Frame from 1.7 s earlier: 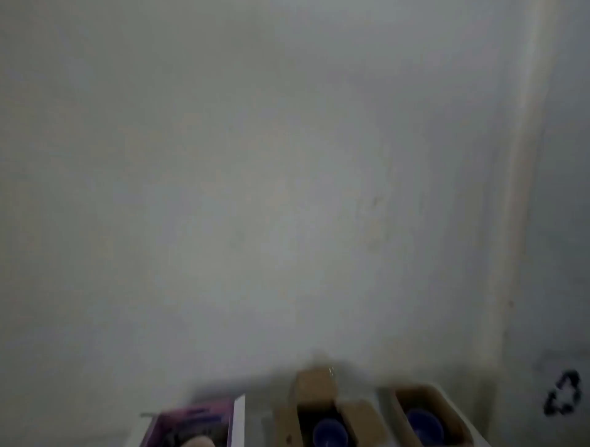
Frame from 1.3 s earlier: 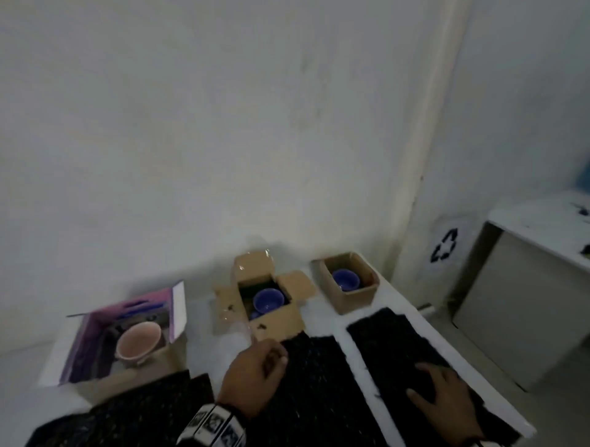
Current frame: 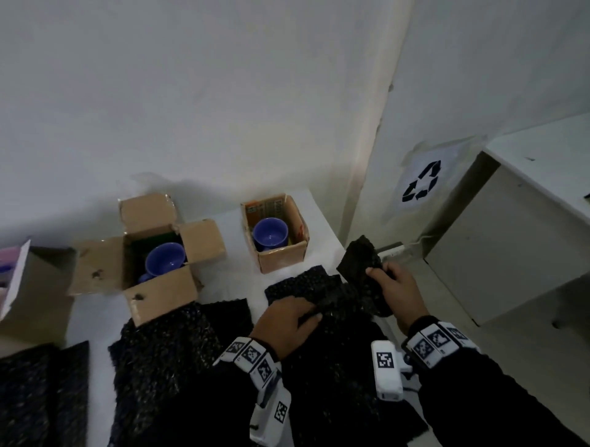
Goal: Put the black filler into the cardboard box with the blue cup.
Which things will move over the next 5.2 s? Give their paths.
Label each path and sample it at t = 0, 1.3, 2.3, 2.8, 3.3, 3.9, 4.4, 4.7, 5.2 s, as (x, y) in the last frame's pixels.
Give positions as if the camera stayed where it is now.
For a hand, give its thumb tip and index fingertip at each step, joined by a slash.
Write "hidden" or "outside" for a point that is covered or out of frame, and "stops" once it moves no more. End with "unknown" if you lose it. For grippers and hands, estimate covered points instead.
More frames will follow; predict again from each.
black filler strip: (352, 284) (266, 209) (267, 211) (268, 210) (263, 218) (263, 218) (263, 218) (263, 218) hidden
black filler strip: hidden (290, 295) (290, 295) (290, 295) (312, 303) (342, 314) (321, 281) (297, 271) (269, 240)
left hand: (322, 313)/(317, 316) (258, 221)/(252, 213) (250, 222)/(248, 224) (260, 224)/(249, 233) (283, 272)/(285, 268) (326, 334)/(319, 304) (299, 288)/(282, 271) (252, 253)/(263, 236) (250, 252)/(255, 226)
right hand: (368, 268)/(385, 281) (284, 219)/(287, 215) (291, 224)/(287, 215) (288, 222)/(288, 220) (316, 346)/(317, 301) (361, 293)/(356, 294) (343, 294)/(356, 260) (340, 241)/(334, 236) (300, 221)/(284, 207)

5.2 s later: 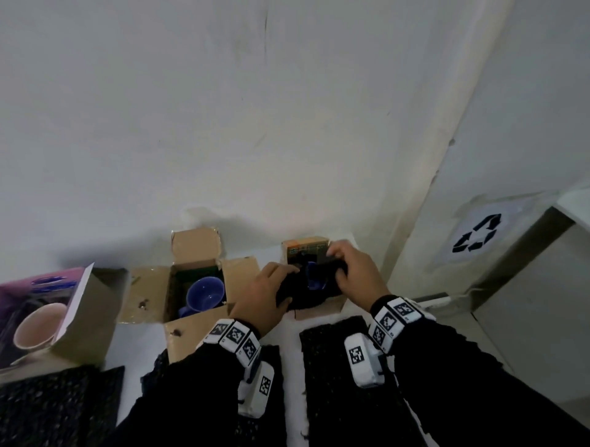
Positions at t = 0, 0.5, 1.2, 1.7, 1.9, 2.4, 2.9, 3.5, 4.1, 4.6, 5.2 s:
black filler strip: (308, 286) (300, 295) (300, 293) (311, 272) (314, 274) (320, 268) (315, 292) (312, 293) (314, 297) (310, 295) (307, 288)
left hand: (288, 300)/(297, 273) (302, 315)/(294, 291) (293, 310)/(293, 294) (304, 286)/(299, 259) (298, 285)/(285, 280) (315, 279)/(311, 262) (306, 298)/(299, 306) (315, 302)/(298, 305) (291, 308)/(298, 301) (285, 313)/(291, 310) (291, 312)/(301, 301)
right hand: (344, 273)/(328, 257) (330, 293)/(331, 287) (340, 287)/(333, 279) (315, 280)/(314, 273) (332, 264)/(343, 269) (325, 263)/(322, 248) (332, 289)/(332, 295) (318, 302)/(328, 301) (335, 314)/(321, 304) (321, 276)/(314, 280) (305, 274)/(298, 266)

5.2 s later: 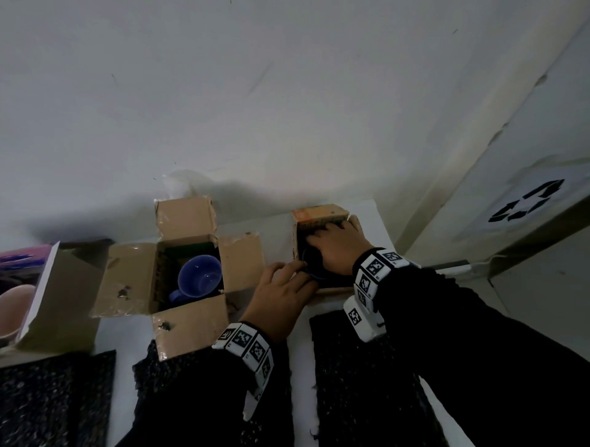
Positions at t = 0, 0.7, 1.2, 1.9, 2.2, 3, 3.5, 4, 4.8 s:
black filler strip: (321, 272) (332, 282) (338, 284) (333, 293) (333, 293) hidden hidden hidden hidden
black filler strip: hidden (348, 337) (348, 337) (363, 362) (371, 361) (340, 299) (316, 251) (306, 246) (306, 247)
left hand: (301, 298)/(313, 287) (304, 299)/(325, 286) (301, 306)/(322, 289) (343, 411)/(357, 364) (359, 408)/(363, 378) (300, 311)/(304, 301) (308, 237)/(314, 225) (303, 245)/(303, 237) (298, 261)/(290, 244)
right hand: (318, 253)/(310, 243) (332, 279)/(338, 279) (346, 286)/(350, 282) (382, 414)/(380, 399) (386, 413)/(387, 373) (375, 331)/(362, 305) (337, 261)/(331, 255) (305, 274)/(308, 268) (319, 269)/(309, 264)

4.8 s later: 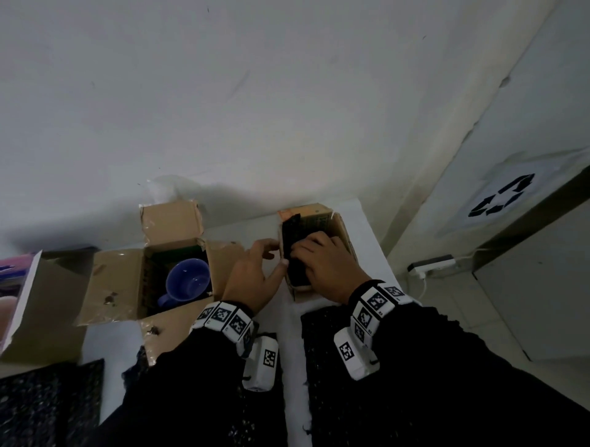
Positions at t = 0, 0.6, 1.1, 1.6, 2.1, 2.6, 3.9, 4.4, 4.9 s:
black filler strip: (293, 247) (291, 255) (294, 259) (296, 262) (296, 273) (294, 277) (296, 261) hidden hidden
black filler strip: hidden hidden hidden hidden hidden hidden (339, 322) (339, 322) (356, 336)
left hand: (285, 260)/(277, 244) (297, 278)/(281, 240) (298, 276)/(290, 258) (298, 293)/(296, 252) (291, 296)/(288, 274) (298, 287)/(288, 272) (304, 269)/(295, 233) (305, 270)/(301, 246) (332, 372)/(340, 336)
right hand: (306, 268)/(297, 263) (294, 253)/(287, 247) (298, 256)/(290, 247) (300, 247)/(297, 243) (301, 279)/(299, 276) (305, 283)/(298, 283) (340, 261)/(330, 235) (351, 267)/(350, 251) (375, 367)/(379, 356)

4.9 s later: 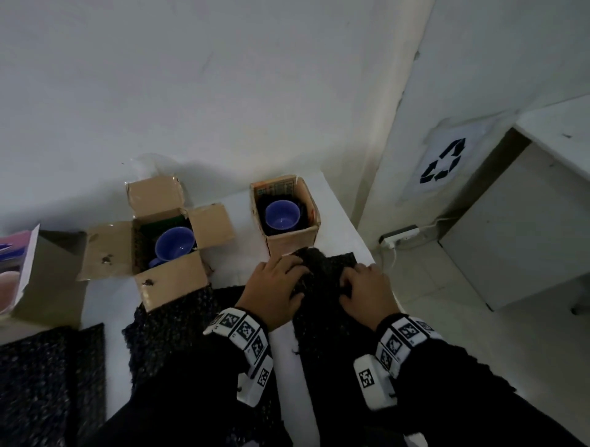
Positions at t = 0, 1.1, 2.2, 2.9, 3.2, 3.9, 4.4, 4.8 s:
black filler strip: (323, 272) (305, 230) (290, 213) (293, 226) (292, 227) (279, 225) (282, 223) (286, 231)
left hand: (303, 296)/(308, 269) (262, 222)/(265, 219) (276, 204)/(282, 186) (283, 233)/(278, 234) (282, 236)/(279, 238) (282, 229)/(274, 216) (271, 230)/(274, 209) (271, 234)/(278, 228)
right hand: (341, 295)/(344, 286) (323, 231)/(333, 225) (298, 217)/(298, 208) (299, 212)/(303, 220) (294, 227)/(298, 213) (289, 222)/(285, 217) (292, 219)/(287, 213) (301, 226)/(296, 225)

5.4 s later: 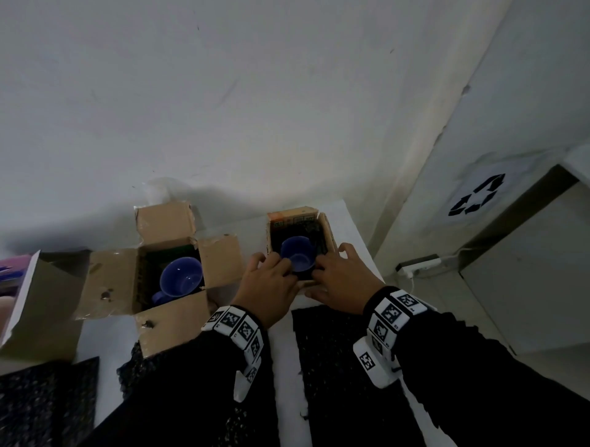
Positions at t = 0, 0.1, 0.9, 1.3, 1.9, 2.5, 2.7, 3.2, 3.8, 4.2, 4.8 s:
large black filler sheet: (343, 380) (343, 380) (343, 380) (343, 380) (343, 380) (352, 428) (334, 405) (286, 179) (291, 241) (296, 235) (295, 236)
left hand: (299, 283)/(290, 287) (296, 281)/(290, 281) (299, 278)/(285, 279) (295, 280)/(283, 281) (294, 303)/(292, 279) (311, 351)/(298, 296) (296, 319)/(292, 309) (247, 185)/(241, 182) (280, 277)/(283, 270) (297, 280)/(285, 287) (283, 277)/(291, 269)
right hand: (308, 290)/(323, 284) (311, 287)/(323, 275) (308, 250)/(301, 229) (306, 250)/(305, 240) (327, 293)/(343, 247) (341, 334)/(347, 329) (340, 320)/(338, 306) (341, 171)/(327, 145) (327, 270)/(320, 269) (305, 281)/(317, 275) (332, 282)/(320, 276)

